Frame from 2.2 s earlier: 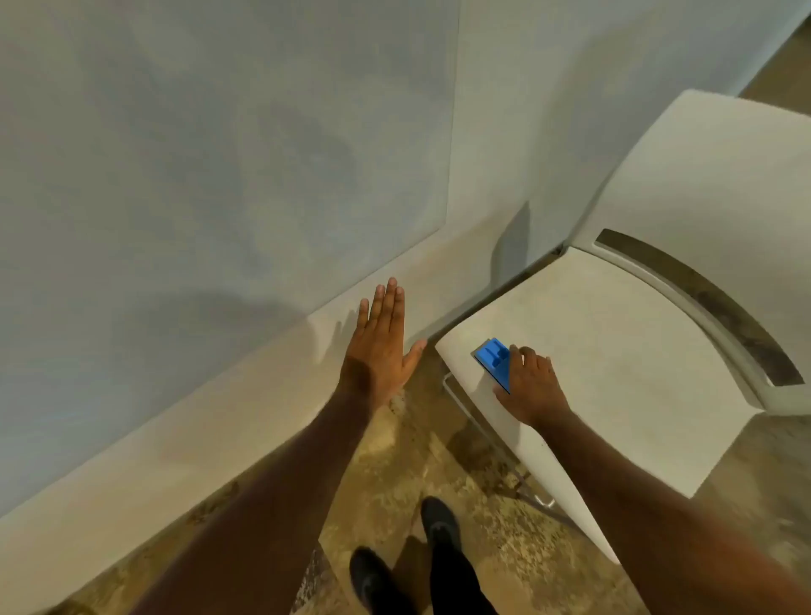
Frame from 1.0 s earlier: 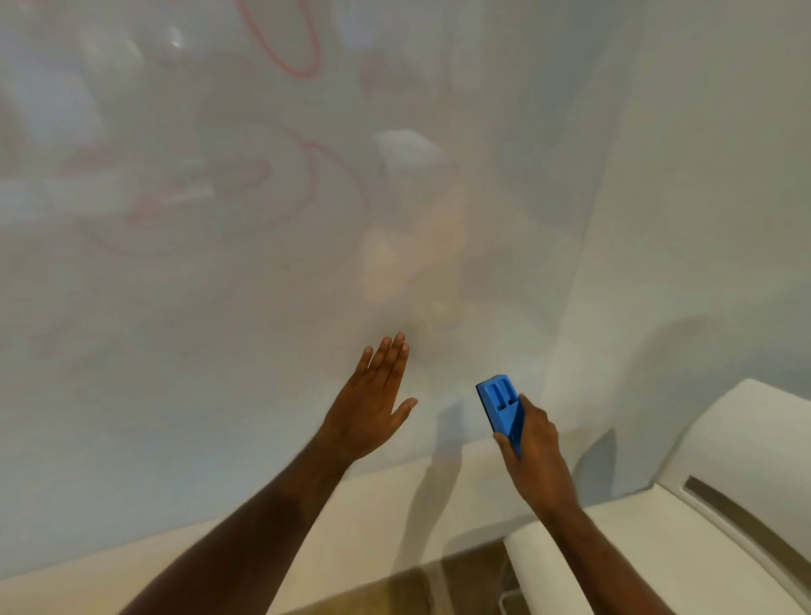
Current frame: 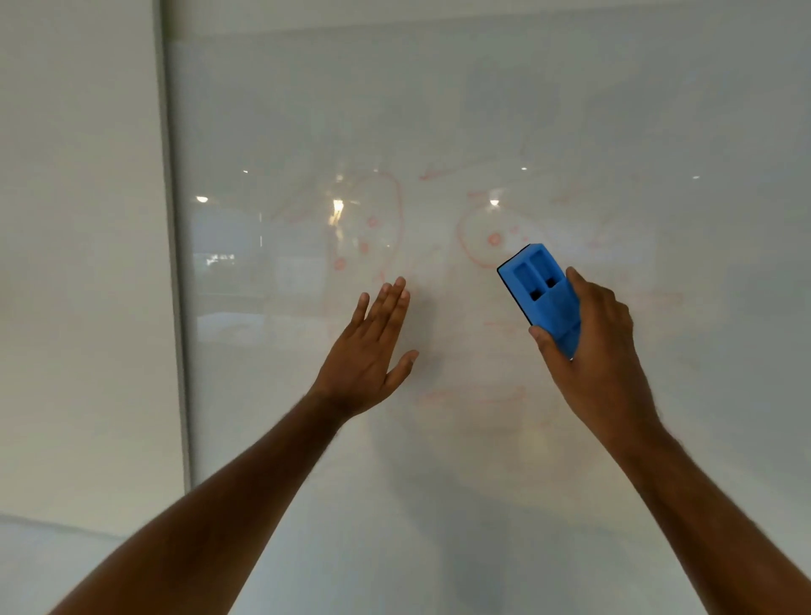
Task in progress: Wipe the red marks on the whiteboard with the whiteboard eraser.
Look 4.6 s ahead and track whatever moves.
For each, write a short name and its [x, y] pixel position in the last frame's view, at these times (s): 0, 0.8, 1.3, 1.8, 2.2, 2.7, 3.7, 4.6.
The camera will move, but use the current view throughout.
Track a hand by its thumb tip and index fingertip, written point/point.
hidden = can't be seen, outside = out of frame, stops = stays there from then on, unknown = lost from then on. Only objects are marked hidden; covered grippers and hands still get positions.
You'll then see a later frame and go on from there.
blue whiteboard eraser: [545, 298] [393, 209] [336, 166] [297, 209] [353, 191] [304, 229] [345, 214] [323, 202]
left hand: [412, 345]/[399, 290] [253, 219]/[219, 169] [242, 198]/[225, 157] [239, 199]/[223, 159] [239, 201]/[223, 161] [239, 202]/[222, 161] [238, 203]/[223, 161] [232, 201]/[223, 162]
right hand: [538, 329]/[574, 276] [392, 242]/[411, 193] [335, 190]/[346, 145] [308, 225]/[304, 184] [362, 205]/[361, 160] [317, 242]/[311, 203] [351, 221]/[350, 178] [326, 221]/[331, 176]

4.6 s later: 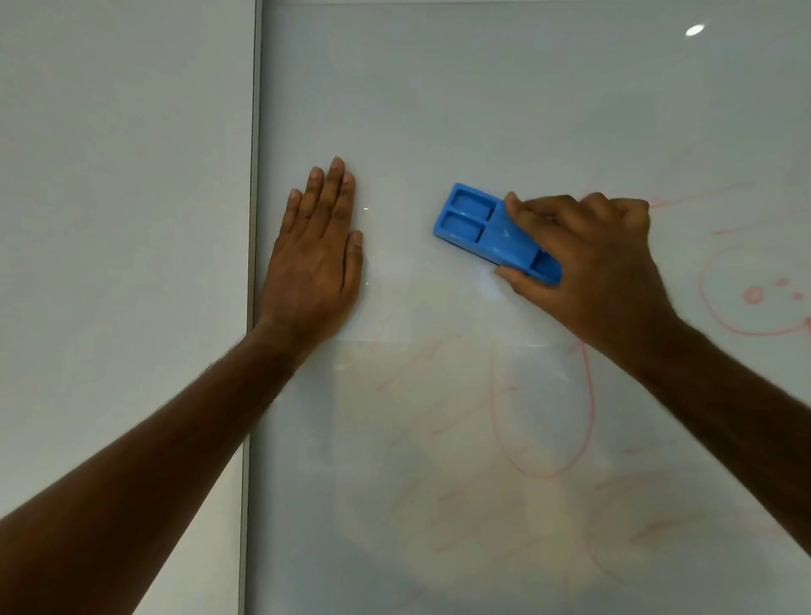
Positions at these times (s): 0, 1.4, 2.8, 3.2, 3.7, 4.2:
blue whiteboard eraser: [497, 233] [472, 290] [584, 314] [656, 147] [656, 248] [699, 153]
left hand: [348, 229]/[338, 171] [342, 229]/[336, 177] [421, 228]/[389, 161] [473, 218]/[446, 151] [523, 216]/[506, 148] [527, 220]/[505, 155]
right hand: [506, 262]/[521, 195] [490, 307]/[493, 252] [599, 330]/[603, 274] [660, 177]/[694, 107] [673, 265]/[691, 201] [705, 185]/[738, 112]

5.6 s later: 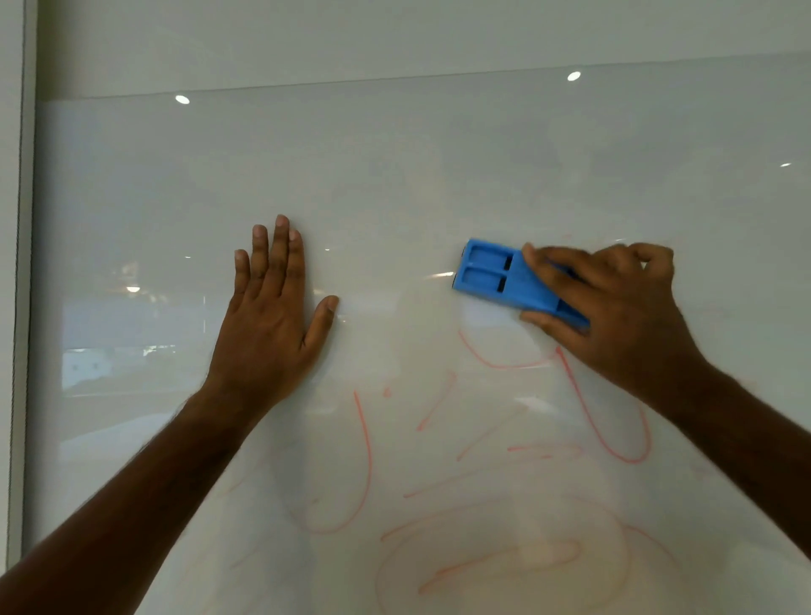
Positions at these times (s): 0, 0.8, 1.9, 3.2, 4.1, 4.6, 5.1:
blue whiteboard eraser: [522, 281] [558, 293] [613, 165] [636, 302] [692, 350] [720, 250] [742, 316]
left hand: [326, 294]/[285, 231] [393, 267]/[359, 206] [416, 247]/[386, 184] [412, 250]/[382, 188] stops
right hand: [532, 304]/[540, 242] [573, 313]/[583, 252] [615, 188]/[644, 124] [653, 328]/[666, 265] [720, 371]/[726, 312] [726, 280]/[756, 219] [758, 333]/[752, 270]

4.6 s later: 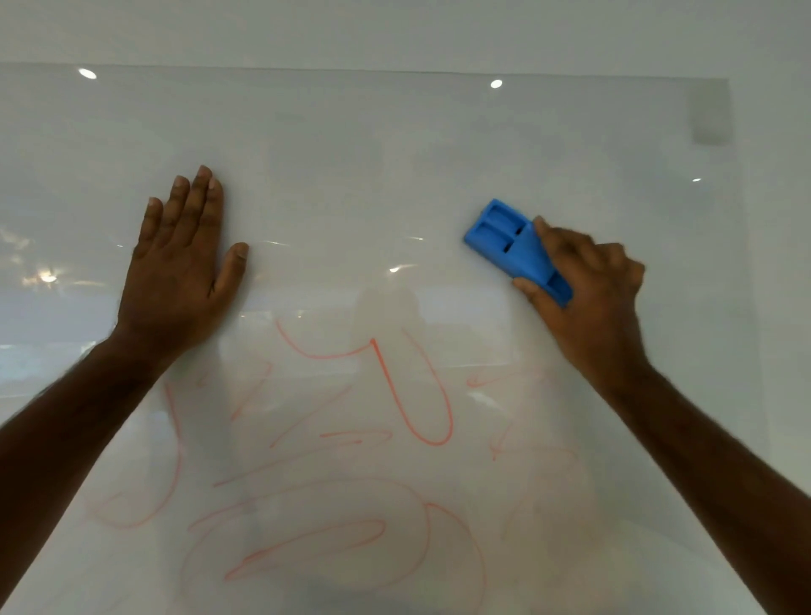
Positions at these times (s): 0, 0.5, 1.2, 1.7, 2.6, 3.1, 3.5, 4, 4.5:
blue whiteboard eraser: [518, 250] [532, 310] [471, 344] [377, 349] [342, 385] [339, 281] [339, 391] [246, 375] [298, 350]
left hand: [233, 243]/[204, 181] [233, 244]/[203, 181] [232, 245]/[202, 183] [228, 247]/[201, 185] [227, 249]/[200, 187] [224, 247]/[199, 186] [214, 244]/[204, 189] [201, 256]/[209, 200] [136, 293]/[141, 237]
right hand: [523, 277]/[545, 223] [543, 325]/[541, 269] [487, 363]/[482, 309] [398, 374]/[394, 319] [366, 404]/[351, 349] [343, 313]/[350, 252] [367, 395]/[354, 343] [267, 396]/[260, 336] [308, 365]/[303, 312]

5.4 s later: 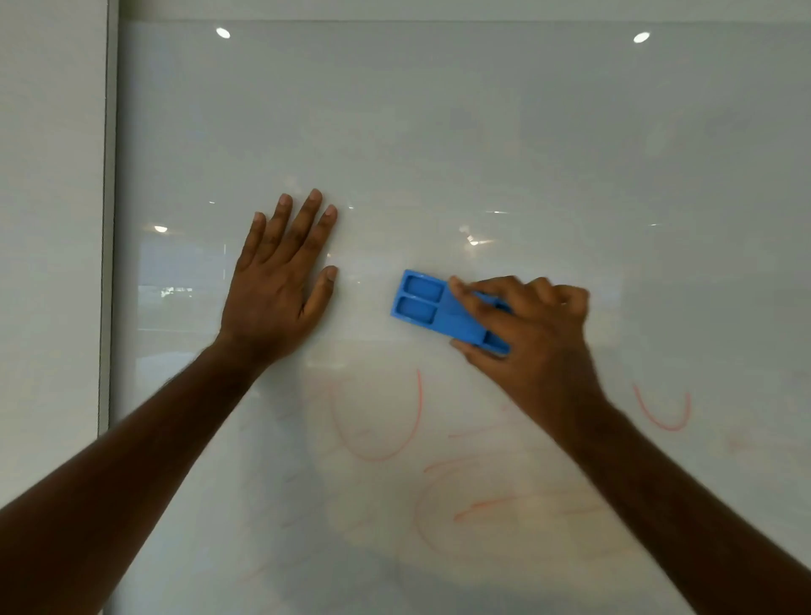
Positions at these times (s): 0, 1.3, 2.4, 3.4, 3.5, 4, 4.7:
blue whiteboard eraser: [451, 311] [378, 398] [269, 341] [266, 448] [287, 443] [326, 423] [389, 388]
left hand: [325, 262]/[320, 204] [255, 276]/[256, 227] [220, 267]/[200, 211] [216, 276]/[200, 220] stops
right hand: [461, 334]/[461, 277] [401, 399]/[381, 351] [290, 355]/[273, 305] [294, 458]/[265, 418] [321, 446]/[293, 404] [354, 436]/[336, 393] [411, 414]/[397, 362]

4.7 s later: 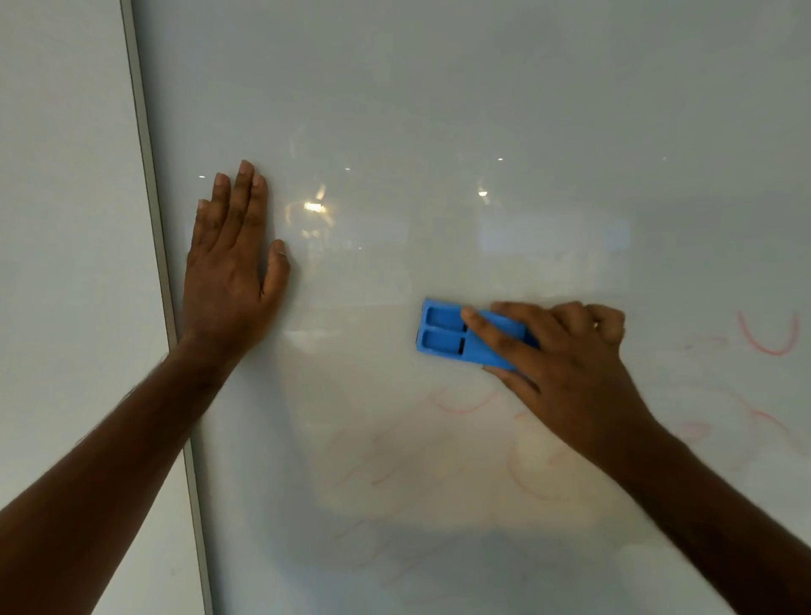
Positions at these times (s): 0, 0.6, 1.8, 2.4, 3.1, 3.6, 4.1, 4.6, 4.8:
blue whiteboard eraser: [476, 337] [598, 256] [732, 310] [760, 305] outside outside outside outside outside
left hand: [274, 242]/[244, 179] [354, 243]/[313, 176] [512, 236]/[473, 164] [562, 238]/[530, 166] [611, 252]/[578, 178] [615, 254]/[582, 179] [613, 261]/[580, 188] [619, 277]/[586, 202] [614, 279]/[587, 205]
right hand: [501, 362]/[486, 309] [606, 293]/[613, 228] [758, 332]/[757, 280] [786, 341]/[777, 291] outside outside outside outside outside

